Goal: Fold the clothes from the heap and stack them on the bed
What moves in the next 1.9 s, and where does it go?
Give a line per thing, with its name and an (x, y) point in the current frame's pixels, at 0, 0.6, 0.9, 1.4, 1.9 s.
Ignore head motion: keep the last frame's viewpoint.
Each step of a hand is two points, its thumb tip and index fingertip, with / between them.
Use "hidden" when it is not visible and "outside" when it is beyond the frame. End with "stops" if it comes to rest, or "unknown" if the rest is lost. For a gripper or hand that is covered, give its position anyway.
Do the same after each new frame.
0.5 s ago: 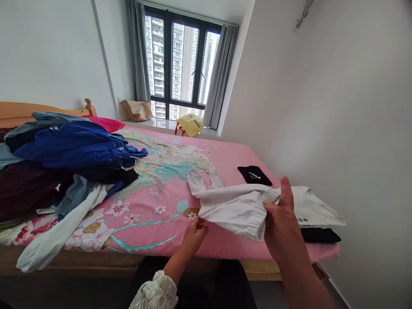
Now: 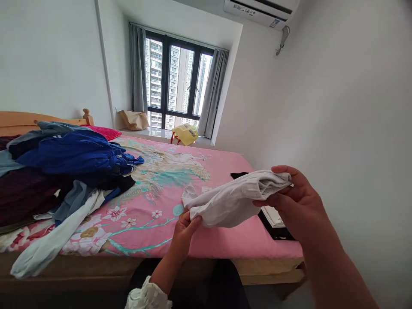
light grey sweatpants: (222, 204) (253, 261) (226, 243) (337, 186) hidden
left hand: (200, 217)/(204, 214) (238, 269)/(235, 276) (260, 283)/(246, 299) (230, 236)/(227, 236) (368, 280)/(327, 283)
right hand: (268, 190)/(272, 171) (288, 252)/(279, 211) outside/(246, 250) unknown

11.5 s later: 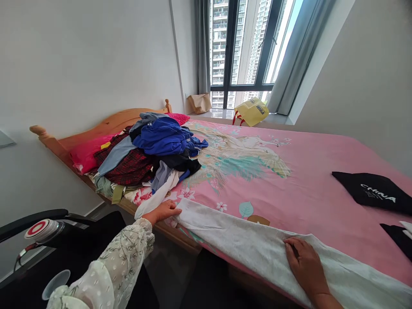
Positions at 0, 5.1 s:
light grey sweatpants: (267, 251) (278, 223)
right hand: (286, 245)/(285, 243) outside/(366, 298)

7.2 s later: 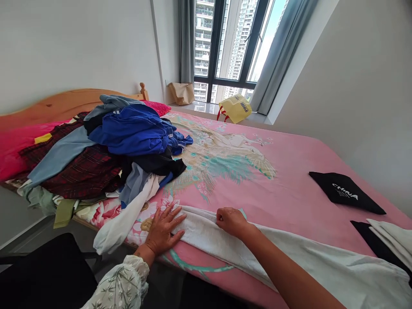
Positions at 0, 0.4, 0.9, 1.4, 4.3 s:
left hand: (180, 231)/(186, 216) (180, 231)/(186, 217) (180, 231)/(186, 217) (180, 231)/(186, 216) (215, 245)/(217, 227)
right hand: (220, 221)/(219, 221) (220, 219)/(219, 218) (219, 224)/(217, 223) (220, 211)/(218, 209) outside

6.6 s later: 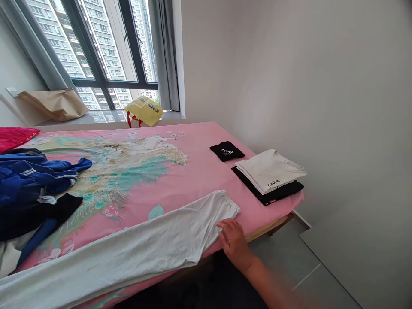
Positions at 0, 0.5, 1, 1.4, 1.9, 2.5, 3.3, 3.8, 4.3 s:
light grey sweatpants: (142, 252) (133, 251) (144, 246) (157, 244) (180, 240) (187, 243) (183, 244) (195, 236) (171, 249)
right hand: (222, 232)/(217, 225) (229, 203)/(232, 200) (221, 193)/(225, 198) (236, 188)/(239, 189) (218, 213)/(216, 201) (230, 215)/(227, 201) (199, 224)/(197, 221) (163, 263)/(151, 261) (186, 231)/(190, 213)

